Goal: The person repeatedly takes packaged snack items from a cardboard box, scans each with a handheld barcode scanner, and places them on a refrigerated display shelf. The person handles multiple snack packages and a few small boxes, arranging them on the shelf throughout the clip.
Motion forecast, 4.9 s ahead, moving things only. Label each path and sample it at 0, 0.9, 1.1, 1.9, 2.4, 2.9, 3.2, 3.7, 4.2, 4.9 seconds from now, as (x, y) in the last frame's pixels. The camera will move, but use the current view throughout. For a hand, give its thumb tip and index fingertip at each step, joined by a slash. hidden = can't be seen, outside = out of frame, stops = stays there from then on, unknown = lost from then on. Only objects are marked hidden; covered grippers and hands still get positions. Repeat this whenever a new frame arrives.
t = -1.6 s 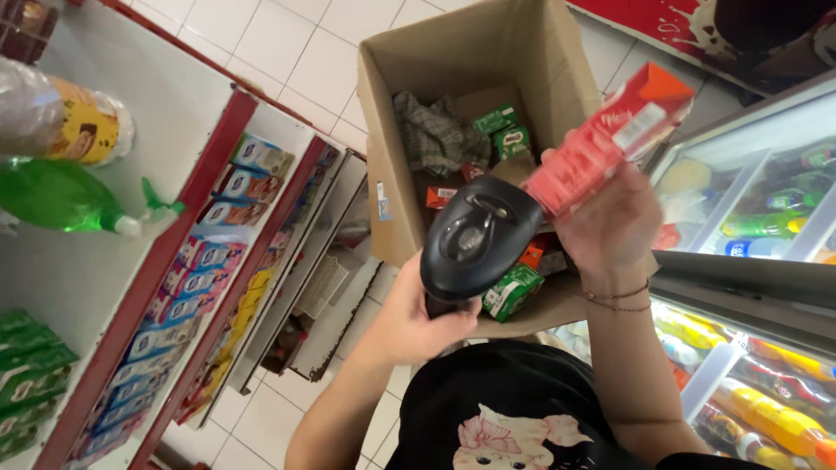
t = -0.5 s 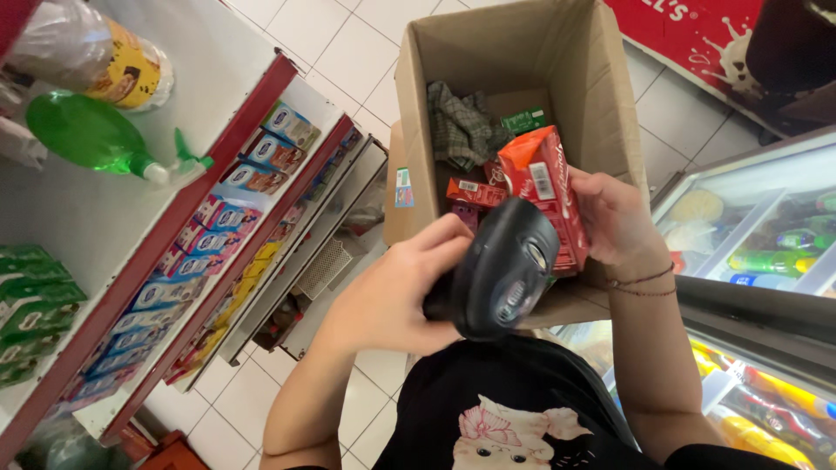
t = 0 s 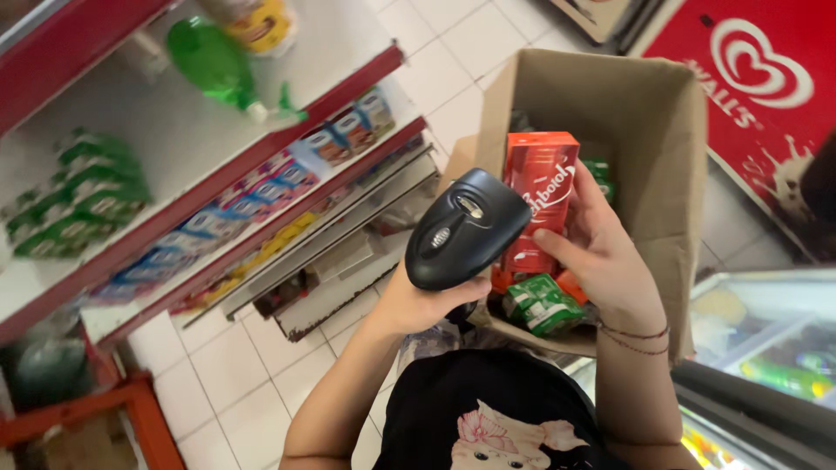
black handheld barcode scanner: (464, 231) (198, 351) (224, 316) (249, 252) (217, 276) (222, 270) (248, 257) (392, 234) (549, 199) (505, 219)
red Tehbotol tea carton: (538, 200) (147, 287) (162, 270) (180, 191) (182, 189) (192, 186) (160, 184) stops
red Tehbotol tea carton: hidden hidden hidden hidden hidden hidden hidden hidden (563, 240) (600, 236)
left hand: (483, 290)/(476, 226) (225, 380)/(191, 330) (252, 343)/(240, 317) (274, 280)/(257, 257) (251, 294)/(233, 269) (255, 287)/(238, 263) (281, 274)/(269, 261) (414, 270)/(409, 256) (558, 247)/(558, 231) (522, 270)/(526, 253)
right hand: (536, 238)/(553, 152) (251, 284)/(221, 240) (248, 258)/(222, 221) (249, 211)/(245, 181) (240, 201)/(240, 173) (244, 198)/(246, 168) (251, 204)/(247, 174) (450, 253)/(459, 236) (553, 241)/(560, 219) (597, 239)/(578, 215)

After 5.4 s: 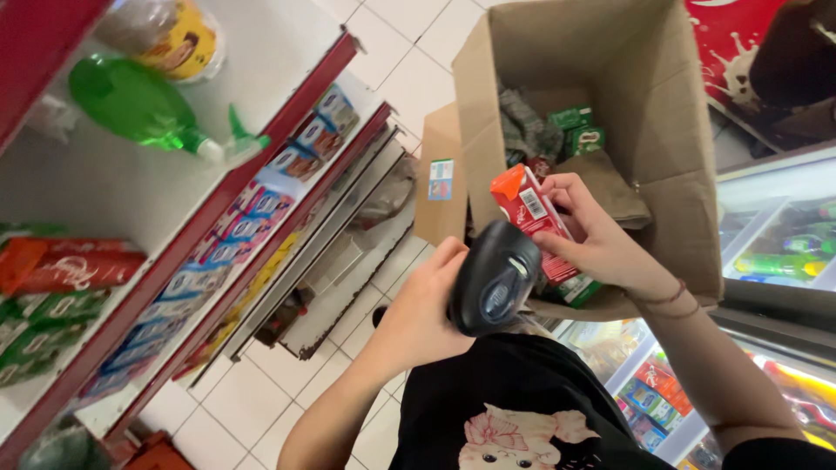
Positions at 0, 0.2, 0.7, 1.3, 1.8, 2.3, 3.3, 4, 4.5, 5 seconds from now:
black handheld barcode scanner: (494, 278) (474, 290) (343, 303) (253, 375) (228, 334) (232, 309) (233, 319) (215, 301) (259, 335) (247, 358)
red Tehbotol tea carton: (536, 222) (508, 223) (421, 248) (272, 298) (204, 267) (190, 249) (197, 230) (186, 234) (226, 296) (203, 327)
left hand: (483, 318)/(484, 271) (463, 331)/(460, 280) (374, 350)/(366, 307) (288, 399)/(264, 378) (260, 351)/(243, 337) (264, 330)/(240, 313) (265, 332)/(247, 318) (241, 310)/(194, 279) (267, 373)/(258, 336) (271, 371)/(250, 341)
right hand: (537, 238)/(535, 195) (513, 245)/(512, 199) (439, 256)/(396, 238) (283, 311)/(258, 293) (222, 275)/(201, 267) (215, 263)/(185, 250) (221, 267)/(197, 230) (226, 243)/(206, 220) (262, 303)/(233, 283) (224, 274)/(210, 262)

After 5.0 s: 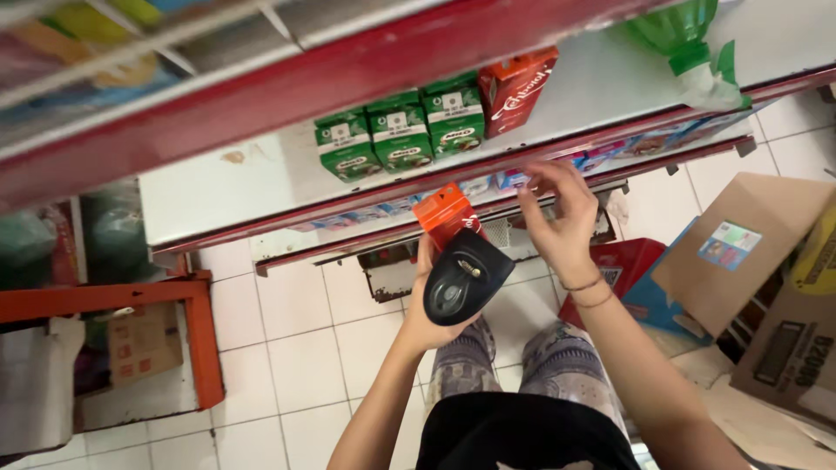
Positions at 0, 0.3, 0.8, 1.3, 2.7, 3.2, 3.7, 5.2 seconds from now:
black handheld barcode scanner: (464, 278) (458, 279) (443, 284) (445, 277) (520, 221) (513, 216) (507, 219) outside
red Tehbotol tea carton: (447, 217) (452, 219) (443, 223) (443, 212) (544, 132) (541, 107) (539, 105) (649, 130)
left hand: (482, 310)/(478, 266) (479, 300)/(445, 230) (471, 298)/(446, 252) (469, 294)/(425, 231) (520, 251)/(519, 196) (506, 252)/(511, 189) (507, 248)/(507, 190) outside
right hand: (523, 188)/(529, 168) (513, 163)/(535, 139) (476, 142)/(519, 112) (477, 143)/(522, 114) (529, 165)/(537, 134) (522, 169)/(552, 128) (505, 153)/(551, 113) outside

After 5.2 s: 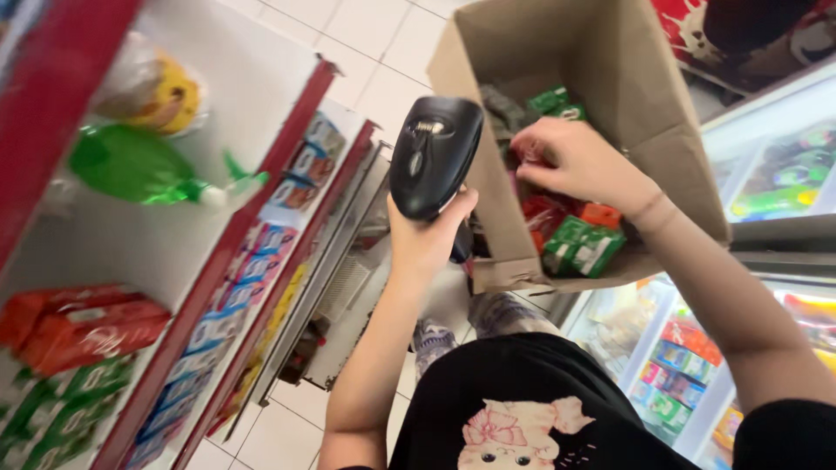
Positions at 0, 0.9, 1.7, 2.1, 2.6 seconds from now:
black handheld barcode scanner: (432, 159) (467, 132) (532, 229) (495, 242) (413, 257)
red Tehbotol tea carton: (543, 222) (543, 201) (573, 191) (561, 189) (444, 217)
left hand: (474, 196)/(464, 187) (503, 172)/(489, 154) (523, 267)/(516, 231) (497, 289)/(491, 247) (447, 316)/(425, 261)
right hand: (519, 179)/(512, 149) (546, 216)/(512, 201) (554, 143)/(522, 175) (549, 172)/(520, 163) (465, 188)/(429, 197)

